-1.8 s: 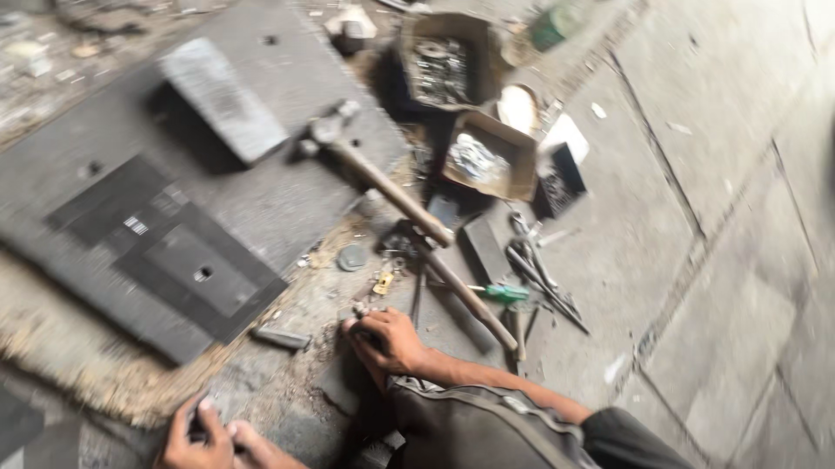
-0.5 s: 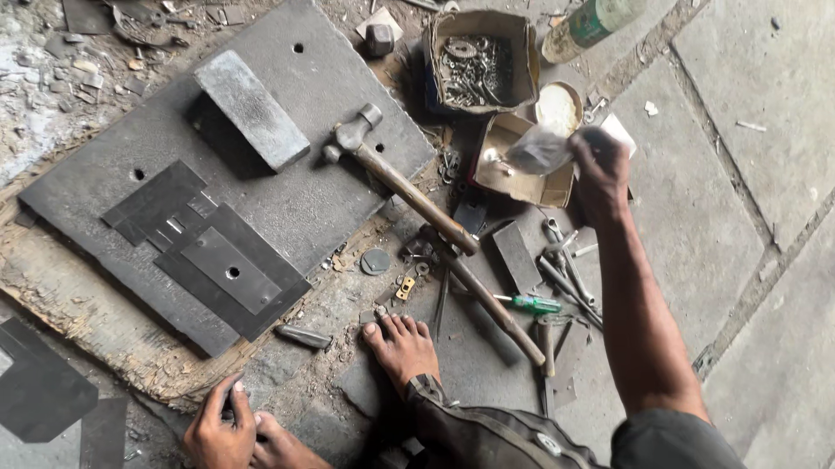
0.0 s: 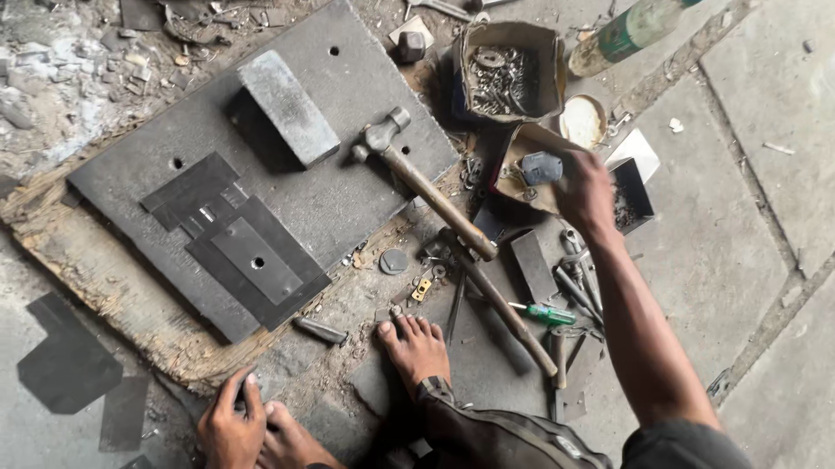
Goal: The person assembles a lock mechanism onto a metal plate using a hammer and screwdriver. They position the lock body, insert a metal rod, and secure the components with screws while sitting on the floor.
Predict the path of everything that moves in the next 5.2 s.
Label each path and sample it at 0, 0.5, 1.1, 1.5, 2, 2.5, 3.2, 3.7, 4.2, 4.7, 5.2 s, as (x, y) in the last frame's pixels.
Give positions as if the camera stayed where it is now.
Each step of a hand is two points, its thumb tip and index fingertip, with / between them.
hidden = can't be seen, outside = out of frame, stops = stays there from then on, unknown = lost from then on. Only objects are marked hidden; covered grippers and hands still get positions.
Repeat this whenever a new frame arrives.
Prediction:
ball-peen hammer with wooden handle: (424, 190) (424, 190) (424, 190) (424, 190) (424, 190) (424, 190) (424, 190) (424, 190) (408, 188) (384, 238) (353, 248)
dark blue lock body: (540, 168) (572, 147) (309, 243) (305, 247) (305, 247) (302, 254) (251, 344) (291, 369) hidden hidden hidden
bunch of metal keys: (521, 184) (399, 254) (289, 318) (294, 331) (297, 335) (298, 324) (265, 313) (312, 321) hidden hidden hidden
thin white string: hidden hidden (286, 291) (290, 304) (301, 295) (296, 299) (302, 288) (306, 278) (311, 224) (303, 228) (295, 235)
left hand: (251, 379)/(250, 367) (176, 376)/(173, 354) (299, 340)/(305, 321) (285, 349)/(298, 321) (277, 337)/(297, 327) (283, 329)/(292, 304) (234, 337)/(244, 305) (291, 316)/(306, 325) (296, 242)/(295, 244) (281, 245)/(283, 257) (280, 251)/(285, 260)
right hand: (555, 178)/(562, 156) (538, 174)/(552, 128) (314, 285)/(286, 232) (315, 310)/(296, 294) (302, 344)/(300, 321) (308, 321)/(305, 311) (265, 337)/(264, 327) (311, 260)/(319, 254) (417, 217)/(431, 192) (414, 284)/(406, 246) (396, 278)/(392, 246)

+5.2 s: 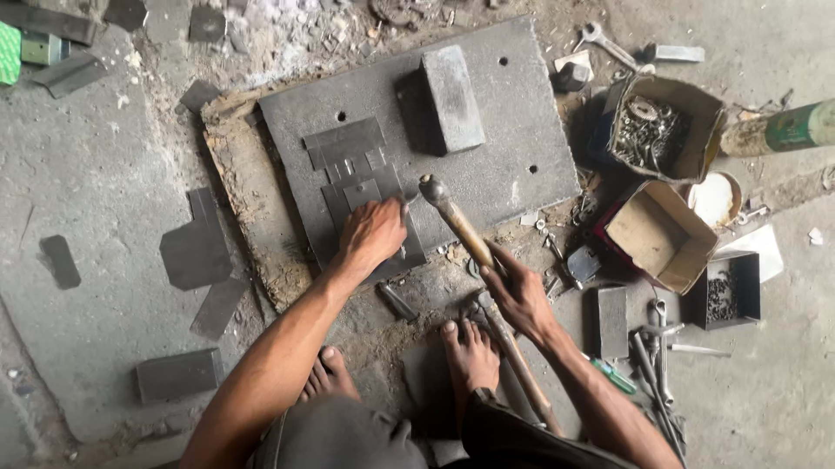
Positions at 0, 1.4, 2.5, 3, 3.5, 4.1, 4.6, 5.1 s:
ball-peen hammer with wooden handle: (463, 231) (549, 220) stops
dark blue lock body: hidden (364, 252) (404, 227) (420, 220) (421, 225) (413, 233) (497, 178) (495, 176)
bunch of metal keys: hidden (328, 234) (373, 251) (374, 252) (362, 264) (372, 264) (324, 253) (345, 246)
thin white string: (411, 199) (308, 213) (385, 244) (396, 239) (392, 246) (394, 249) (464, 209) (531, 172)
left hand: (393, 208)/(393, 217) (305, 229)/(325, 226) (374, 255)/(383, 266) (365, 256)/(373, 264) (366, 263)/(363, 263) (363, 267)/(359, 262) (320, 256)/(318, 250) (333, 251)/(335, 247)
right hand: (489, 274)/(495, 243) (378, 258)/(385, 252) (432, 204)/(441, 225) (444, 202)/(445, 211) (444, 206)/(443, 212) (451, 206)/(450, 219) (527, 165)/(523, 171) (519, 176)/(530, 158)

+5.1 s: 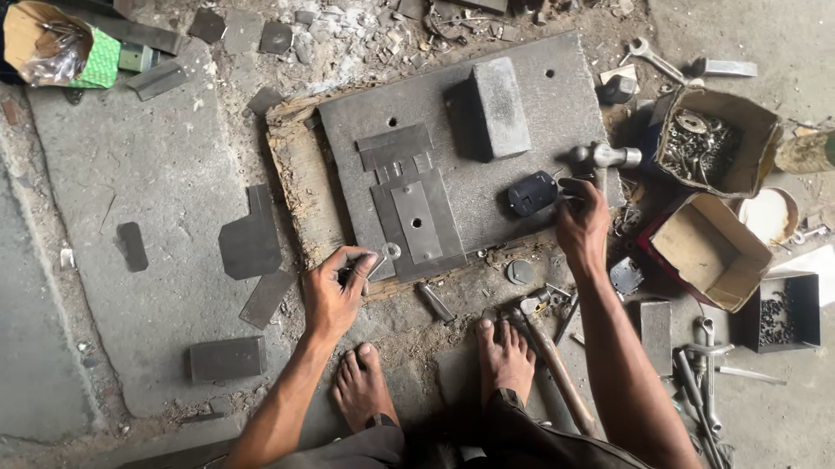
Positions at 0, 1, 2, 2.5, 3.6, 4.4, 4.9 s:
bunch of metal keys: (384, 257) (399, 272) (352, 283) (408, 283) (418, 291) (409, 291) (410, 288)
left hand: (373, 260)/(374, 257) (407, 281)/(388, 224) (359, 280)/(360, 250) (396, 273)/(404, 265) (411, 281)/(422, 258) (404, 278)/(422, 269) (408, 286)/(422, 272)
right hand: (554, 196)/(565, 179) (421, 245)/(418, 240) (475, 226)/(472, 221) (435, 268)/(435, 263) (421, 277)/(422, 277) (414, 279)/(412, 266) (563, 190)/(553, 171)

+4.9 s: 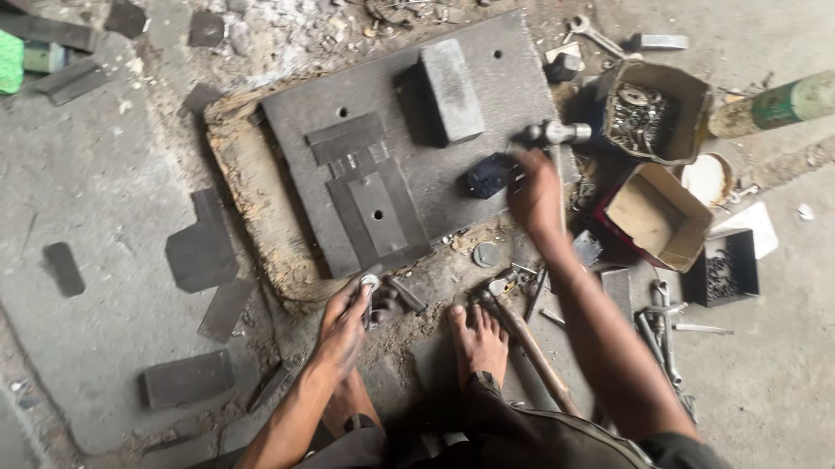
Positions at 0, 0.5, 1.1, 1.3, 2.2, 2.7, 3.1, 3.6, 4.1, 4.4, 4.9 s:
dark blue lock body: (489, 176) (487, 172) (522, 148) (512, 164) (504, 172) stops
bunch of metal keys: (369, 287) (366, 283) (346, 268) (343, 250) (392, 253) (341, 257) (360, 263) (358, 265) (349, 266) stops
thin white string: hidden hidden hidden hidden (436, 207) (434, 206) (409, 220) (383, 235) (364, 274) (366, 270) hidden
left hand: (367, 285)/(380, 269) (372, 283)/(382, 267) (355, 271)/(365, 253) (358, 257)/(369, 234) (421, 258)/(423, 252) (371, 256)/(374, 254) (380, 262)/(379, 253) (363, 276)/(363, 234) (354, 275)/(335, 229) (359, 278)/(333, 227) (357, 278)/(326, 225)
right hand: (512, 173)/(500, 155) (515, 152)/(503, 141) (542, 151)/(539, 136) (539, 155)/(542, 138) (469, 171)/(467, 153) (532, 154)/(536, 154) (392, 265)/(380, 232) (397, 247)/(396, 247) (377, 280)/(381, 279) (376, 274)/(381, 275) (379, 274)/(382, 271)

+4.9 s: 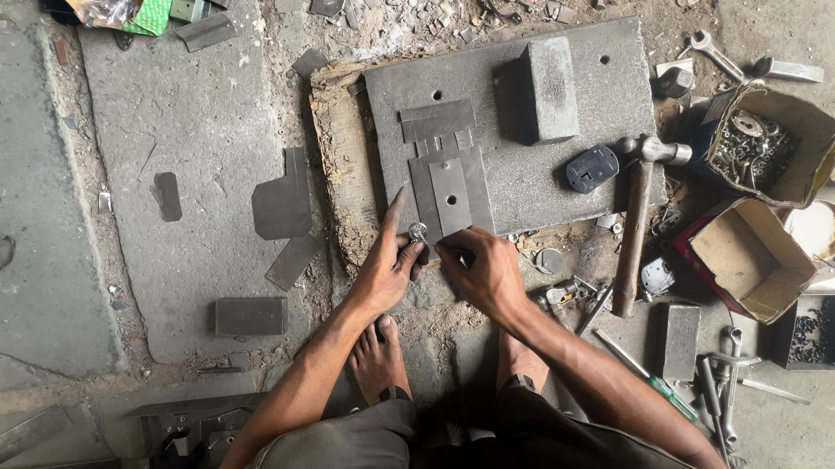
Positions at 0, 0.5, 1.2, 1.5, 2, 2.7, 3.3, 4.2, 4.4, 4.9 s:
bunch of metal keys: (417, 237) (425, 244) (428, 262) (425, 259) (390, 224) (396, 209) (462, 159) (523, 121) (499, 149) (520, 127)
thin white string: hidden hidden (435, 252) (438, 254) (426, 229) (458, 211) (524, 170) (539, 111) hidden hidden
left hand: (420, 249)/(403, 193) (427, 259)/(409, 194) (423, 255)/(433, 250) (425, 246)/(426, 249) (384, 212)/(384, 214) (391, 204)/(385, 205) (458, 161)/(450, 150) (517, 94)/(523, 92) (505, 106)/(515, 109) (524, 111)/(522, 125)
right hand: (443, 249)/(445, 247) (438, 244)/(443, 242) (448, 266)/(459, 266) (446, 259)/(447, 255) (463, 239)/(463, 234) (522, 219)/(527, 213) (600, 180)/(603, 169) (569, 122)/(564, 98) (531, 122)/(525, 108) (538, 104)/(530, 120)

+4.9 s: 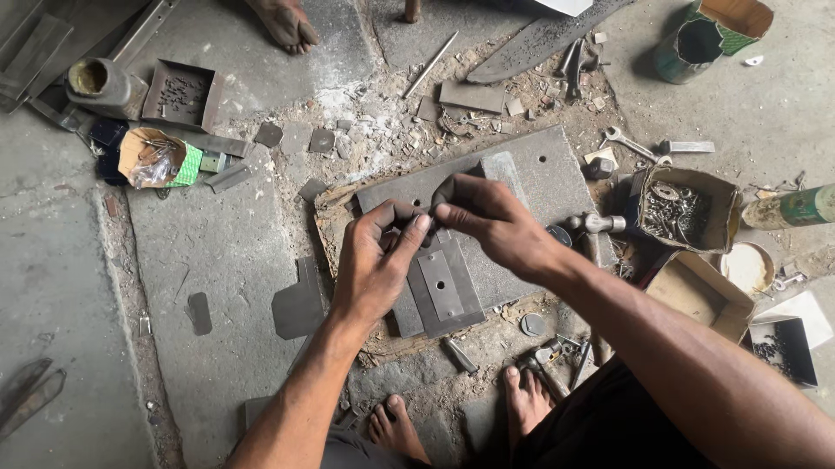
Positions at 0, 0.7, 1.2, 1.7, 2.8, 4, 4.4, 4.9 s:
bunch of metal keys: (428, 232) (442, 236) (427, 243) (412, 248) (422, 237) (397, 234) (410, 218) (392, 236)
thin white string: hidden hidden hidden hidden hidden (384, 216) (371, 206) (353, 196)
left hand: (426, 221)/(430, 230) (427, 231)/(426, 241) (417, 230)/(417, 238) (415, 220)/(425, 224) (419, 220)/(414, 222) (358, 197)/(375, 203) (332, 185)/(350, 179) (306, 172)/(331, 170)
right hand: (436, 214)/(437, 225) (435, 247)/(442, 235) (443, 221)/(440, 217) (428, 238)/(429, 228) (439, 224)/(447, 232) (400, 258)/(389, 229) (432, 209)/(434, 202) (393, 261)/(382, 225)

